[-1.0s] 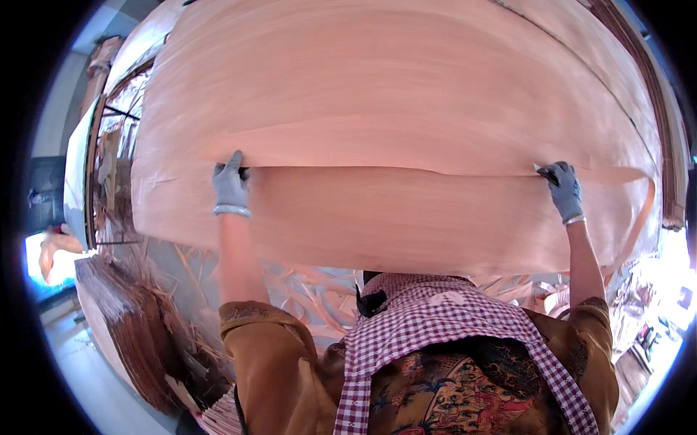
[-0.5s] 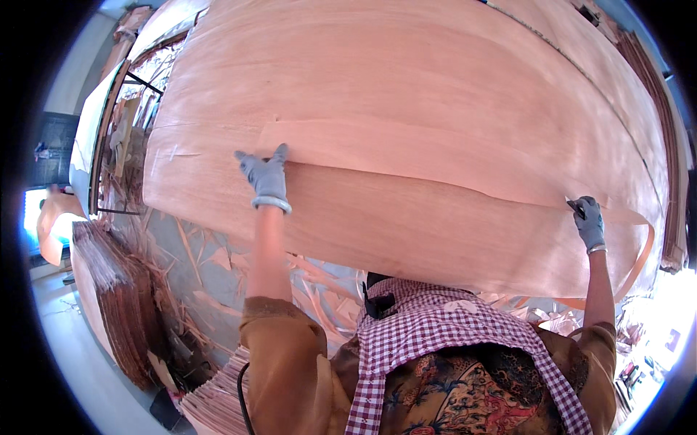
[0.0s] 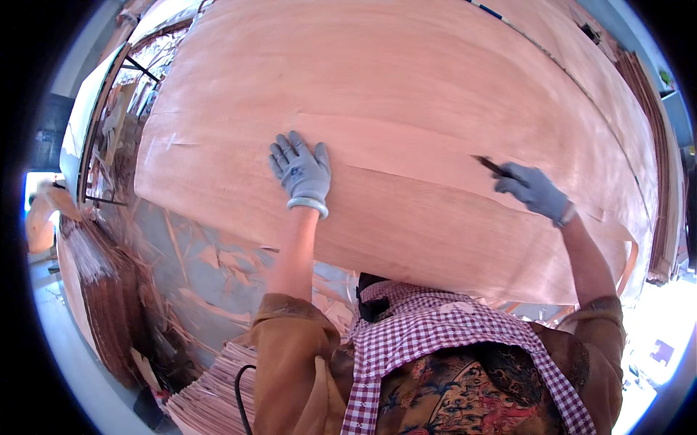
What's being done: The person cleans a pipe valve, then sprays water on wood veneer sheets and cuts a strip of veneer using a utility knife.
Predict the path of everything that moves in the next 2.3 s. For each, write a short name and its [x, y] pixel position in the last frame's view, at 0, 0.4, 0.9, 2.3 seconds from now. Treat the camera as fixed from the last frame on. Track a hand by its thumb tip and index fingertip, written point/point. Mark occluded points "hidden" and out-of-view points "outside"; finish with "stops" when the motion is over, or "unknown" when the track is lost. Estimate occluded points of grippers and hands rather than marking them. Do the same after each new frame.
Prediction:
black utility knife: [493, 167] [327, 139] [405, 171] [496, 138]
left hand: [318, 147]/[289, 135] [318, 149]/[292, 134] [313, 150]/[289, 134] [386, 161]/[376, 137]
right hand: [504, 181]/[502, 181] [350, 152]/[354, 151] [422, 183]/[426, 181] [506, 152]/[509, 152]

